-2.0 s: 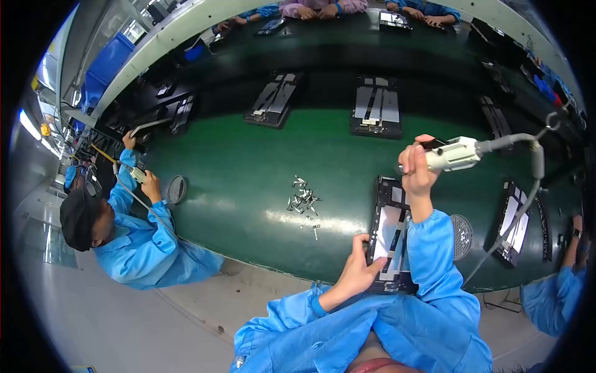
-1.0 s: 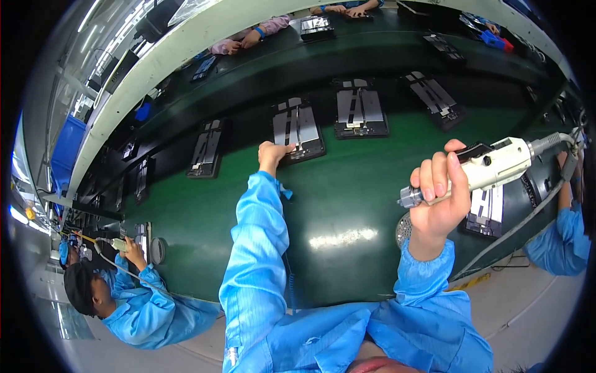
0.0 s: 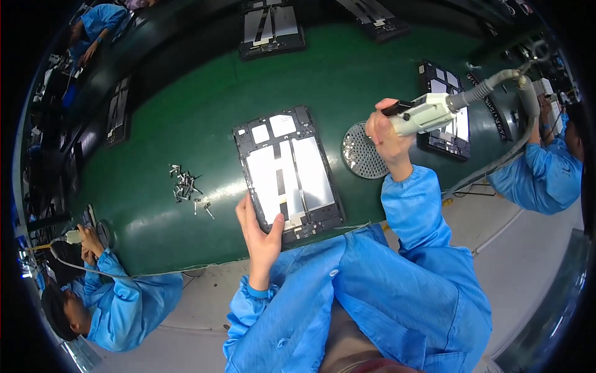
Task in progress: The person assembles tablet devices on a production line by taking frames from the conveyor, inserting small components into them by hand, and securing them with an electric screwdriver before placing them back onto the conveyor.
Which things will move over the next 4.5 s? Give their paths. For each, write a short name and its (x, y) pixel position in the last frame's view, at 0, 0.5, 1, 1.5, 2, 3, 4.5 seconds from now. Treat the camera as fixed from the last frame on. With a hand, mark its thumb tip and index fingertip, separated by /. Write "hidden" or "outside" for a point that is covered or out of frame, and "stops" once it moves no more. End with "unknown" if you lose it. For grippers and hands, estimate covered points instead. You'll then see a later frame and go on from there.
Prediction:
white electric screwdriver: (421, 116) (409, 112) (407, 112) (409, 114) (405, 111) (416, 105) (263, 86)
small silver flex component: hidden hidden hidden hidden hidden (221, 178) (252, 137)
left hand: (278, 216)/(251, 191) (263, 205)/(250, 191) (263, 205)/(252, 193) (264, 206)/(253, 194) (263, 206)/(252, 193) (214, 178)/(214, 171) (246, 140)/(246, 138)
right hand: (381, 120)/(379, 104) (368, 116)/(370, 106) (366, 118)/(367, 108) (372, 124)/(369, 112) (364, 121)/(367, 105) (378, 105)/(375, 85) (228, 113)/(227, 102)

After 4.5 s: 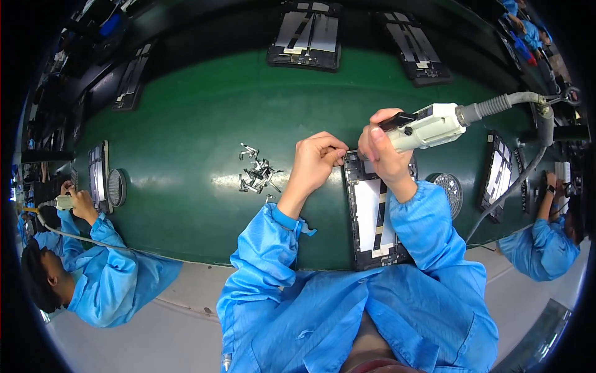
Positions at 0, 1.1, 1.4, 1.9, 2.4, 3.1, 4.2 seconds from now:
white electric screwdriver: (424, 129) (404, 133) (402, 136) (405, 133) (399, 135) (395, 135) (503, 139)
left hand: (343, 152)/(344, 149) (344, 152)/(344, 150) (344, 151)/(343, 150) (345, 151)/(344, 149) (344, 151)/(345, 151) (344, 152)/(343, 150) (376, 217)/(360, 216)
right hand: (371, 130)/(373, 118) (350, 134)/(356, 126) (346, 137)/(355, 132) (350, 137)/(358, 123) (435, 159)/(350, 112) (412, 166)/(348, 121) (518, 177)/(489, 108)

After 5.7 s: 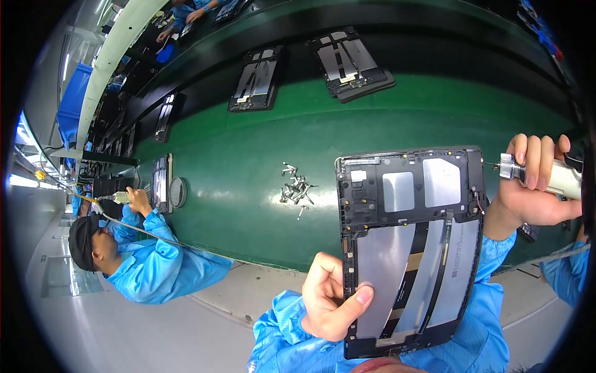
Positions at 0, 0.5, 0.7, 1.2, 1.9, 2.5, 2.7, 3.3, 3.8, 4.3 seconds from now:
white electric screwdriver: (551, 177) (543, 156) (547, 147) (512, 124) (519, 126) (549, 139) (560, 160) (567, 163) (534, 120) (524, 115)
black tablet frame with silver panels: (410, 250) (412, 251) (422, 245) (436, 223) (452, 221) (492, 220) (492, 208) (503, 200) (425, 212) (416, 216)
left hand: (366, 285)/(344, 278) (382, 291)/(349, 283) (399, 288)/(365, 283) (430, 283)/(409, 292) (443, 283)/(426, 292) (429, 233)/(393, 225) (424, 226)/(402, 195) (433, 229)/(410, 171) (387, 222)/(369, 222) (350, 170)/(337, 173)
right hand: (583, 215)/(563, 143) (583, 193)/(540, 105) (577, 182)/(522, 93) (542, 162)/(501, 87) (549, 162)/(497, 93) (565, 169)/(524, 96) (569, 193)/(539, 106) (579, 203)/(577, 135) (560, 142)/(535, 87) (545, 135)/(511, 81)

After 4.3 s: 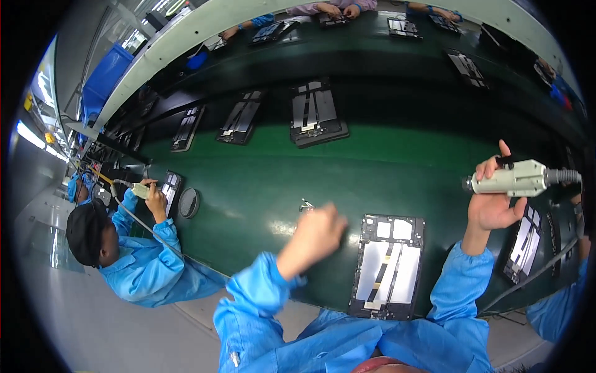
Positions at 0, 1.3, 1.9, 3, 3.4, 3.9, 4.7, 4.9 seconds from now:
white electric screwdriver: (510, 179) (551, 327) (469, 229) (403, 227) (402, 229) (401, 229) (395, 228) (406, 231)
black tablet frame with silver panels: (388, 267) (388, 267) (375, 275) (368, 275) (369, 276) (371, 276) stops
black tablet frame with silver panels: (523, 242) (523, 237) (508, 260) stops
left hand: (342, 215)/(330, 215) (515, 248)/(507, 240) (347, 225)/(350, 212) (363, 245)/(367, 233) unknown
right hand: (528, 199)/(504, 144) (552, 306)/(560, 297) (427, 234)/(437, 208) (375, 221)/(386, 204) (374, 224)/(386, 208) (373, 223)/(383, 208) (364, 223)/(380, 203) (430, 269)/(394, 193)

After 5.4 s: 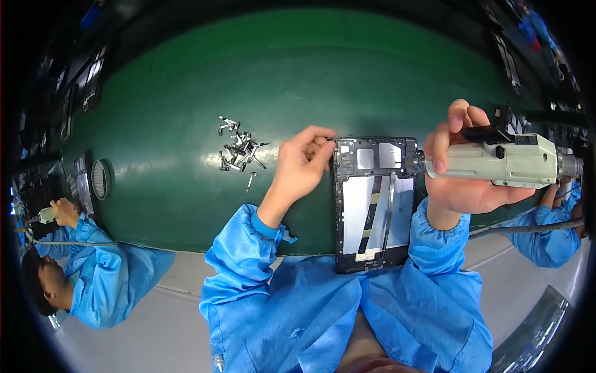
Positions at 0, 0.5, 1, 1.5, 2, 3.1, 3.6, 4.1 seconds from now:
white electric screwdriver: (495, 161) (498, 166) (499, 166) (506, 168) (516, 184) (520, 188) (523, 192) (501, 192)
left hand: (332, 150)/(333, 138) (328, 144)/(329, 141) (333, 145)/(337, 141) (332, 147)/(331, 132) (325, 150)/(326, 131) (423, 184)/(435, 174) (421, 133)/(428, 128) (439, 152)/(446, 150)
right hand: (531, 205)/(484, 102) (526, 206)/(507, 120) (531, 204)/(481, 110) (531, 199)/(495, 121) (536, 208)/(511, 138) (524, 205)/(499, 157) (513, 197)/(501, 162) (473, 179)/(480, 168)

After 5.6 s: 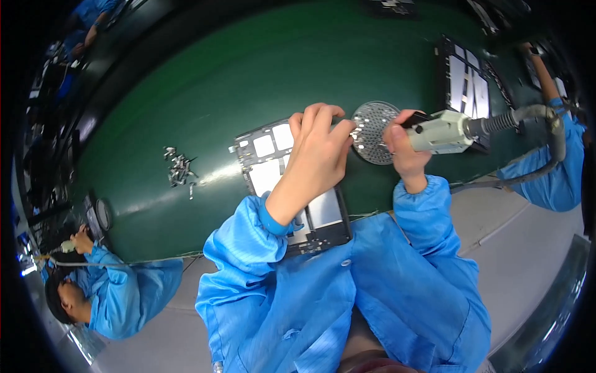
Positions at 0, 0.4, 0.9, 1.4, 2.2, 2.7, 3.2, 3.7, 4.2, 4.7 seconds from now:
white electric screwdriver: (438, 132) (449, 123) (286, 80) (254, 98) (250, 110) (252, 111) (263, 84) (305, 17) (570, 109) hidden
black tablet frame with silver panels: (292, 189) (292, 189) (299, 189) (296, 191) (289, 191) (286, 191) (282, 190) (280, 163) (195, 39) (186, 41)
left hand: (346, 140)/(353, 128) (217, 143)/(218, 135) (246, 139)/(246, 139) (246, 140)/(244, 140) (243, 141)/(241, 139) (243, 141)/(239, 138) (228, 154)/(229, 164) (260, 211)/(236, 179) (175, 59)/(162, 55) (314, 9)/(301, 16)
right hand: (386, 129)/(395, 115) (401, 120)/(409, 90) (237, 106)/(233, 91) (225, 114)/(226, 100) (221, 124)/(222, 109) (221, 122)/(224, 112) (232, 105)/(233, 80) (235, 50)/(235, 21) unknown

